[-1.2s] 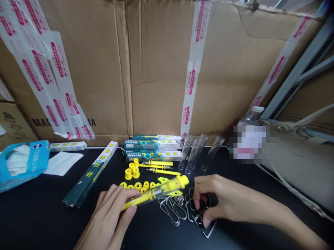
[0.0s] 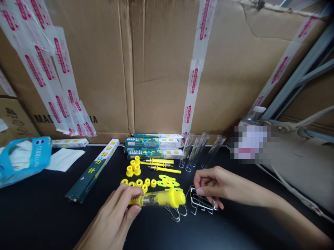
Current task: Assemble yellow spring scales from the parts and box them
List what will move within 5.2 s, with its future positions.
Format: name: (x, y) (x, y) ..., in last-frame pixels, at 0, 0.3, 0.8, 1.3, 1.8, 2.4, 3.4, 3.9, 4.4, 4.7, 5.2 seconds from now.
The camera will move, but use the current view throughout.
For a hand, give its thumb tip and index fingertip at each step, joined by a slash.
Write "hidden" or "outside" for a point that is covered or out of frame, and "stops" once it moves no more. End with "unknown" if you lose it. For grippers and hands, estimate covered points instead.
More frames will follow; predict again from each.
yellow spring scale with clear tube: (150, 199) (147, 208) (142, 213) (128, 212) (125, 218) (124, 219) (123, 220) (123, 220) (120, 222) stops
U-shaped metal wire handle: (202, 200) (200, 198) (197, 191) (165, 214) (165, 220) (165, 226) (166, 220) (165, 219) (166, 229) (166, 222) (164, 224)
left hand: (135, 201)/(141, 194) (127, 206)/(142, 203) (144, 218)/(146, 205) (142, 212)/(149, 201) (139, 212)/(147, 214) (152, 219)/(143, 221) (151, 221)/(151, 210) (155, 224)/(150, 211) (153, 224)/(148, 217) (154, 228)/(151, 212) (154, 226)/(149, 217)
right hand: (193, 190)/(202, 197) (190, 189)/(196, 192) (190, 187)/(181, 181) (170, 214)/(162, 206) (170, 216)/(161, 207) (168, 223)/(160, 214) (166, 217)/(167, 222) (168, 218)/(168, 220) (167, 223)/(168, 245) (165, 208)/(178, 238) (167, 220)/(162, 216)

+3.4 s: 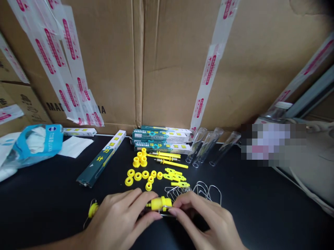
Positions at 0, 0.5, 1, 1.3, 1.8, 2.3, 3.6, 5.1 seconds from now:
yellow spring scale with clear tube: (130, 207) (131, 207) (127, 209) (127, 209) (128, 209) (124, 211) (128, 217) (119, 234)
U-shaped metal wire handle: (172, 211) (171, 210) (171, 219) (172, 214) (170, 214) (166, 214) (170, 214) hidden
left hand: (158, 211)/(157, 200) (163, 215)/(156, 201) (160, 214)/(154, 206) (162, 218)/(157, 203) (162, 216)/(156, 207) (159, 216)/(156, 209) (161, 216)/(156, 208) (153, 221)/(155, 210)
right hand: (173, 209)/(173, 213) (175, 209)/(175, 212) (173, 214)/(173, 234) (173, 201)/(184, 230) (174, 212)/(169, 207) (181, 223)/(162, 206) (180, 206)/(161, 207) (176, 232)/(162, 206)

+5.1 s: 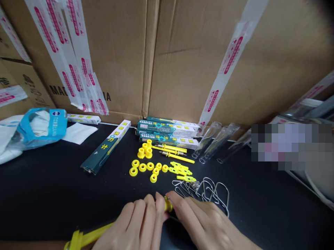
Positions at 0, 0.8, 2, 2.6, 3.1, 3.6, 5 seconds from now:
yellow spring scale with clear tube: (123, 223) (124, 217) (132, 209) (140, 214) (150, 208) (165, 183) (169, 169)
U-shaped metal wire handle: hidden hidden (176, 223) (177, 217) (192, 212) (209, 183) (209, 169)
left hand: (158, 212)/(160, 201) (160, 213)/(161, 201) (160, 211)/(154, 218) (166, 223)/(158, 203) (153, 203)/(144, 190) (137, 178)/(139, 172) (142, 171)/(140, 167)
right hand: (185, 228)/(168, 199) (182, 214)/(164, 193) (167, 222)/(169, 219) (179, 244)/(173, 218) (195, 228)/(181, 207) (199, 196)/(190, 175) (211, 161)/(194, 156)

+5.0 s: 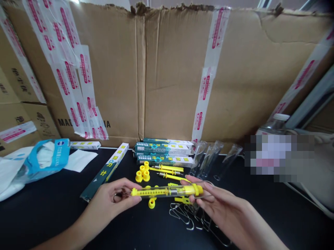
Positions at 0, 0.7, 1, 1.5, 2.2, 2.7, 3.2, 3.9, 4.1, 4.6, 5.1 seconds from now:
yellow spring scale with clear tube: (166, 192) (176, 190) (186, 187) (179, 192) (173, 197) (173, 196) (170, 188) (160, 179) (162, 182) (175, 186) (199, 171)
U-shaped metal wire handle: (202, 190) (207, 186) (221, 181) (212, 184) (204, 189) (205, 176) (198, 150) (176, 143) (181, 150) (189, 164) (216, 154)
left hand: (140, 196)/(139, 192) (135, 193)/(140, 194) (132, 193)/(135, 199) (134, 198)/(137, 203) (142, 203)/(132, 208) (144, 216)/(138, 218) (145, 233)/(148, 210) (148, 231)/(145, 232) (147, 216)/(146, 228) (155, 224)/(152, 235) (144, 178)/(154, 182)
right hand: (202, 180)/(188, 176) (209, 173)/(198, 174) (226, 167)/(212, 170) (217, 170)/(202, 172) (205, 176)/(202, 184) (200, 181)/(201, 175) (192, 161)/(191, 153) (168, 145)/(167, 135) (175, 151)/(171, 146) (186, 167)/(188, 142) (207, 158)/(196, 148)

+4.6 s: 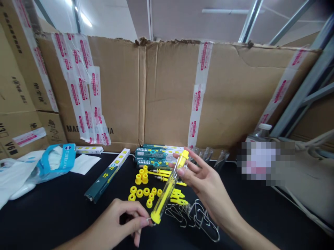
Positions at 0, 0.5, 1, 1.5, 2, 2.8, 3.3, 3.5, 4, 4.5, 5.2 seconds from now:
yellow spring scale with clear tube: (170, 186) (188, 171) (206, 158) (219, 154) (224, 158) (215, 162) (218, 160) (221, 159) (224, 161) (225, 160) (228, 161)
U-shaped metal wire handle: (181, 167) (201, 157) (221, 150) (241, 145) (244, 149) (234, 153) (237, 153) (241, 153) (245, 154) (246, 153) (249, 155)
long teal and white product box: (162, 154) (162, 154) (161, 154) (150, 155) (136, 178) (138, 179) (139, 180) (139, 181) (143, 184) (142, 181) (143, 180)
left hand: (152, 219)/(149, 231) (144, 179)/(152, 184) (147, 155)/(147, 147) (128, 157)/(128, 151) (109, 173)/(108, 165) (111, 179)/(109, 169) (111, 180)/(109, 170) (112, 180)/(110, 170) (114, 183)/(113, 176) stops
right hand: (178, 168)/(182, 148) (193, 161)/(187, 152) (215, 150)/(207, 143) (230, 148)/(220, 139) (241, 151)/(228, 136) (228, 155)/(220, 147) (229, 155)/(222, 140) (234, 153)/(225, 140) (238, 154)/(228, 142) (241, 154)/(233, 149) (235, 157)/(231, 151)

